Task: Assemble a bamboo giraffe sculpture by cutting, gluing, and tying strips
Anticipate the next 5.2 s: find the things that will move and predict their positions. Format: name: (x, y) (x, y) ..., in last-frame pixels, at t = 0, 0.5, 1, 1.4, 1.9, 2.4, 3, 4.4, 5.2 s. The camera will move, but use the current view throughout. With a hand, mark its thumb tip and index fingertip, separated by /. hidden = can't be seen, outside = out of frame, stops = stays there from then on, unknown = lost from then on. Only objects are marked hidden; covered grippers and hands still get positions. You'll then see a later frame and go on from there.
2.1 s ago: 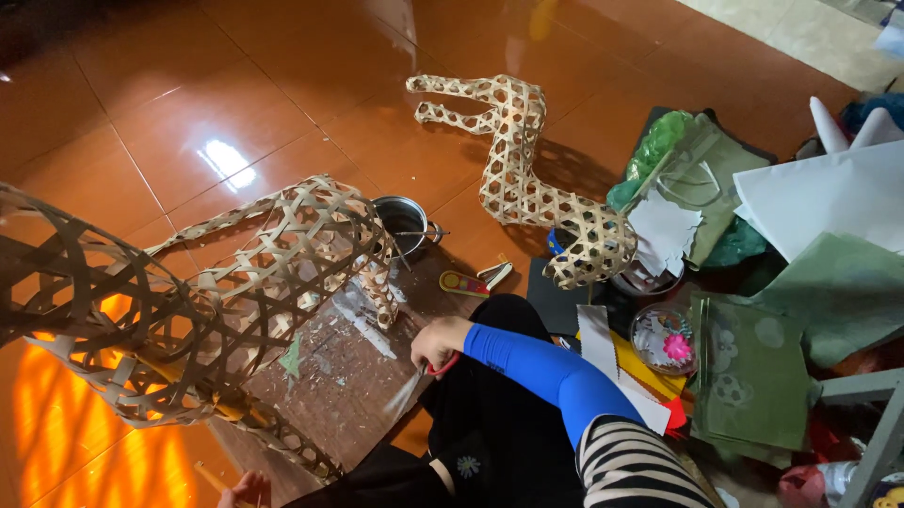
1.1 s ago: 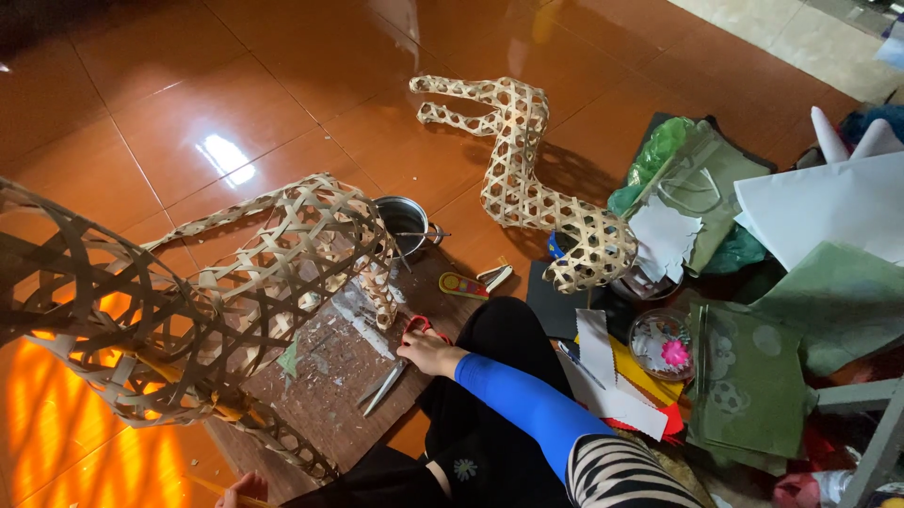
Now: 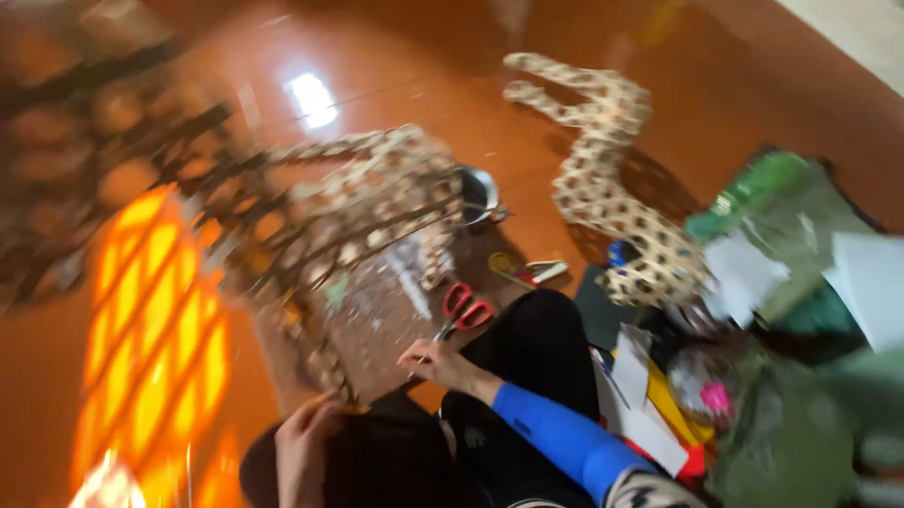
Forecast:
large woven bamboo giraffe frame: (268, 219) (324, 207) (334, 212) (333, 223) (343, 226) (335, 223) (330, 224) (307, 229) (314, 225)
short yellow tying strip: (347, 408) (412, 316) (466, 239) (463, 259) (465, 281) (390, 341) (350, 315) (300, 320) (287, 313)
left hand: (333, 408)/(333, 399) (322, 351)/(298, 339) (337, 344)/(317, 325) (327, 347)/(308, 322) (336, 346)/(316, 322) (357, 367)/(337, 338) (302, 341)/(299, 335) (296, 338)/(282, 332) (282, 329)/(253, 315)
right hand: (405, 365)/(403, 363) (414, 344)/(413, 341) (434, 277)/(449, 256) (444, 274)/(455, 271) (471, 306)/(468, 299) (399, 353)/(395, 352) (370, 325)/(376, 330) (318, 323)/(320, 329) (303, 318)/(299, 307)

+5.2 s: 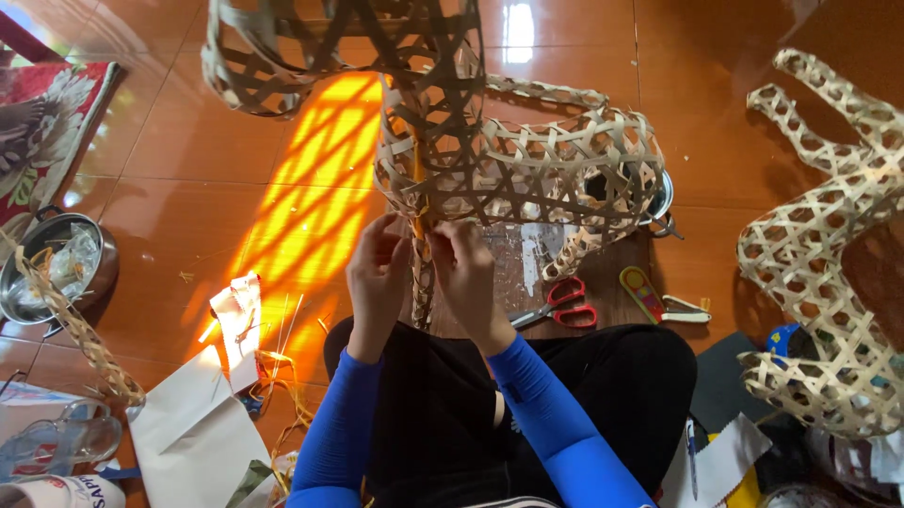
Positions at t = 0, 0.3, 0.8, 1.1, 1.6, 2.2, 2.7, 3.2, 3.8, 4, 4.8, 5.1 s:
large woven bamboo giraffe frame: (473, 155) (478, 157) (482, 167) (486, 165) (491, 165) (492, 161) (496, 166) (515, 137) (509, 136) (504, 133) (506, 164) (496, 162)
short yellow tying strip: (421, 226) (425, 220) (438, 224) (432, 228) (440, 222) (443, 219) (450, 221) (469, 214) (455, 211) (469, 205) (463, 227) (469, 227)
left hand: (412, 237)/(394, 216) (412, 227)/(397, 202) (424, 220)/(427, 223) (405, 227)/(404, 213) (431, 228)/(422, 199) (433, 218)/(435, 209) (435, 222)/(434, 230) (475, 238)/(467, 239) (454, 229)/(429, 207) (464, 231)/(471, 225) (457, 243)/(457, 236) (448, 241)/(453, 231)
right hand: (431, 236)/(432, 225) (438, 249)/(435, 232) (449, 236)/(450, 233) (447, 237)/(449, 239) (441, 242)/(442, 238) (443, 241)/(440, 237) (464, 228)/(460, 213) (470, 225)/(459, 212) (480, 213)/(481, 211) (483, 212)/(478, 211) (475, 225)/(480, 215) (486, 224)/(489, 224)

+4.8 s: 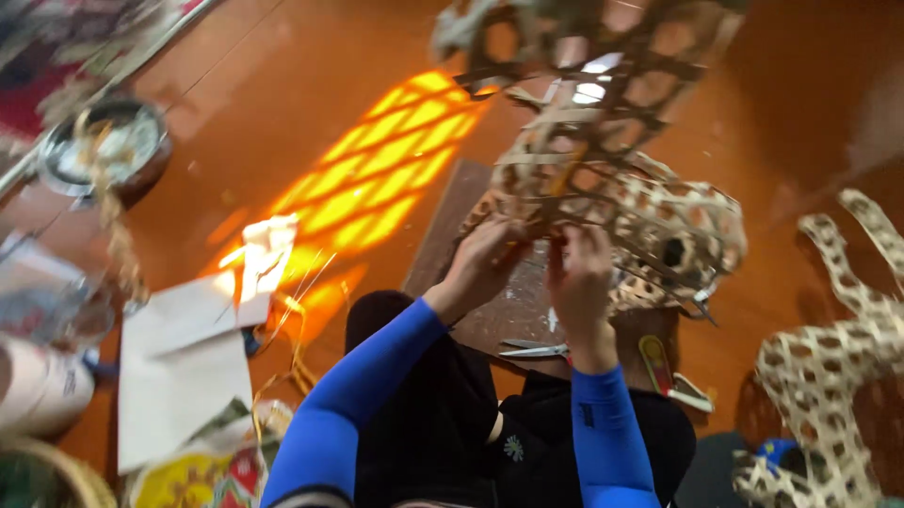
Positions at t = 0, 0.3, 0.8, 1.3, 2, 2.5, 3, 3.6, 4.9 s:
large woven bamboo giraffe frame: (593, 190) (586, 185) (590, 190) (562, 173) (550, 177) (541, 161) (544, 165) (552, 176) (525, 192)
short yellow tying strip: (540, 233) (544, 234) (543, 231) (504, 233) (486, 224) (476, 207) (480, 217) (489, 224) (477, 243)
left hand: (532, 245)/(536, 238) (525, 240)/(535, 232) (537, 237)/(539, 232) (520, 240)/(522, 242) (501, 242)/(493, 245) (490, 211)/(492, 214) (476, 229)/(474, 233) (497, 247)/(503, 255) (476, 258)/(481, 245)
right hand: (549, 235)/(556, 228) (559, 238)/(560, 239) (548, 243)/(545, 241) (526, 239)/(516, 230) (511, 236)/(503, 226) (512, 218)/(488, 206) (520, 210)/(517, 209) (517, 232)/(511, 236) (511, 264)/(497, 244)

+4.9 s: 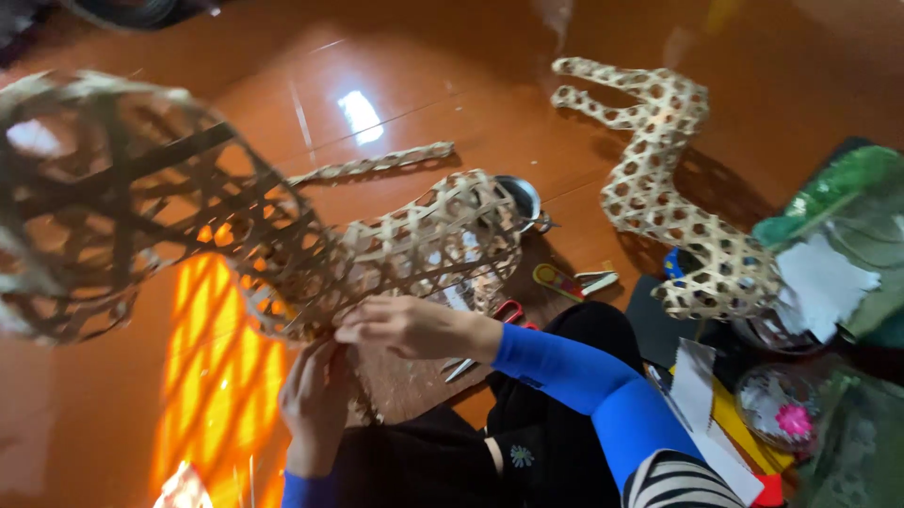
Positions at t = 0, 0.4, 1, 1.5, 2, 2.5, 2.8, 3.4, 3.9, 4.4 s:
large woven bamboo giraffe frame: (332, 268) (330, 268) (331, 273) (332, 272) (338, 262) (336, 241) (353, 253) (357, 245) (349, 235) (339, 262)
short yellow tying strip: (333, 336) (335, 333) (322, 336) (318, 337) (330, 331) (303, 328) (294, 347) (299, 334) (279, 331) (279, 331)
left hand: (341, 352)/(333, 341) (336, 354)/(325, 355) (335, 348)/(342, 340) (318, 346)/(317, 352) (338, 360)/(340, 345) (323, 335)/(331, 332) (335, 329)/(340, 337) (338, 331)/(345, 339) (362, 383)/(315, 367) (346, 373)/(318, 366)
right hand: (371, 336)/(341, 335) (360, 338)/(345, 333) (347, 348)/(324, 337) (345, 335)/(324, 339) (334, 324)/(333, 319) (340, 321)/(323, 305) (336, 326)/(340, 313) (348, 294)/(353, 295) (506, 315)/(507, 307) (466, 311)/(469, 290)

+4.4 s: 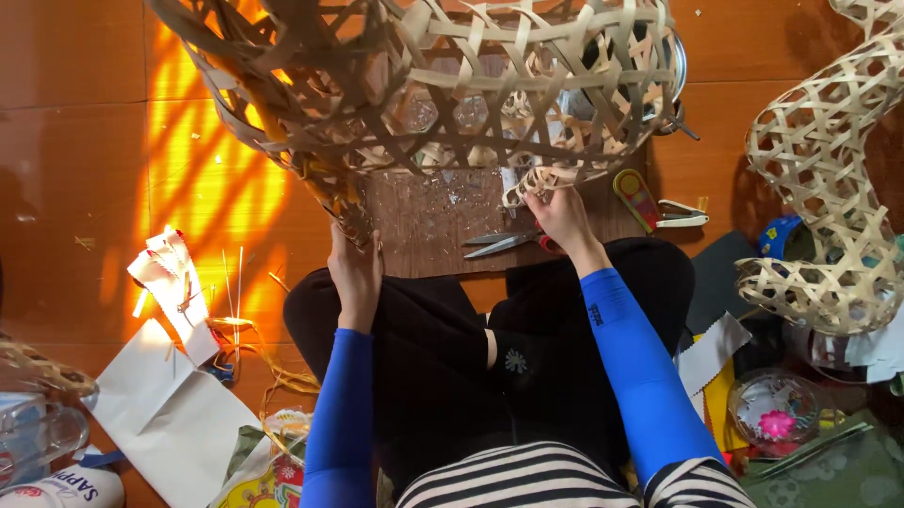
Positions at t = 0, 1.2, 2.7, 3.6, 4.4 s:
large woven bamboo giraffe frame: (395, 92) (382, 93) (412, 69) (453, 31) (459, 33)
small steel glue pot with brush: (647, 82) (650, 52) (738, 45) stops
left hand: (381, 226)/(351, 210) (378, 234)/(355, 222) (406, 223)/(391, 219) (412, 199)/(387, 183) (418, 198)/(395, 184)
right hand: (521, 194)/(532, 172) (673, 112)/(666, 105) (598, 105)/(600, 100) (539, 163)/(568, 123) (550, 146)/(581, 113)

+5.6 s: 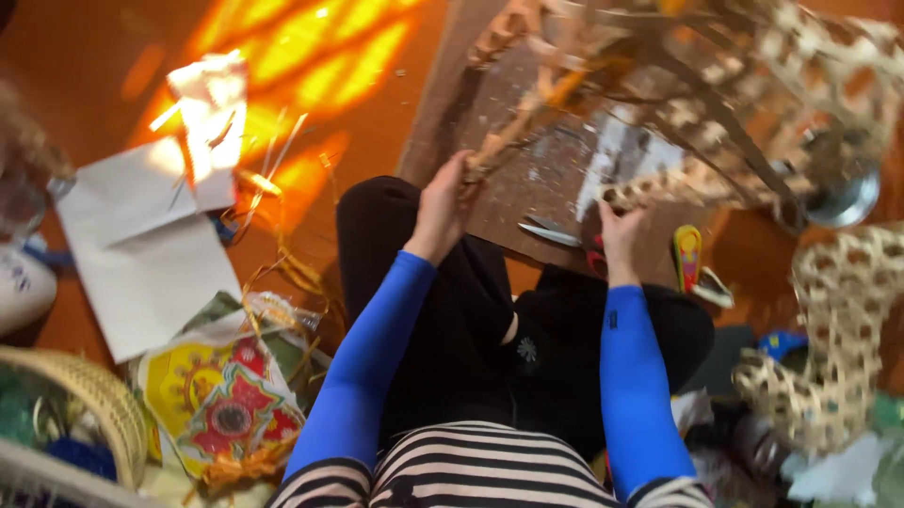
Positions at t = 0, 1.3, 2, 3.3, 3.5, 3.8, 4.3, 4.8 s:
large woven bamboo giraffe frame: (706, 78) (667, 56) (667, 56) (667, 56) (667, 56) (679, 59) (654, 64) (637, 64)
long yellow tying strip: hidden (345, 225) (372, 308) (498, 336) (502, 341) (525, 331) (529, 341) (532, 309)
left hand: (478, 171)/(472, 151) (330, 194)/(328, 182) (454, 174)/(459, 146) (532, 189)/(531, 184) (547, 66)/(547, 52) outside outside outside
right hand: (597, 203)/(629, 191) (554, 261)/(554, 245) (557, 239)/(559, 210) (556, 216)/(556, 205) (594, 196)/(592, 193) (581, 207)/(576, 207) (730, 69)/(712, 88) outside

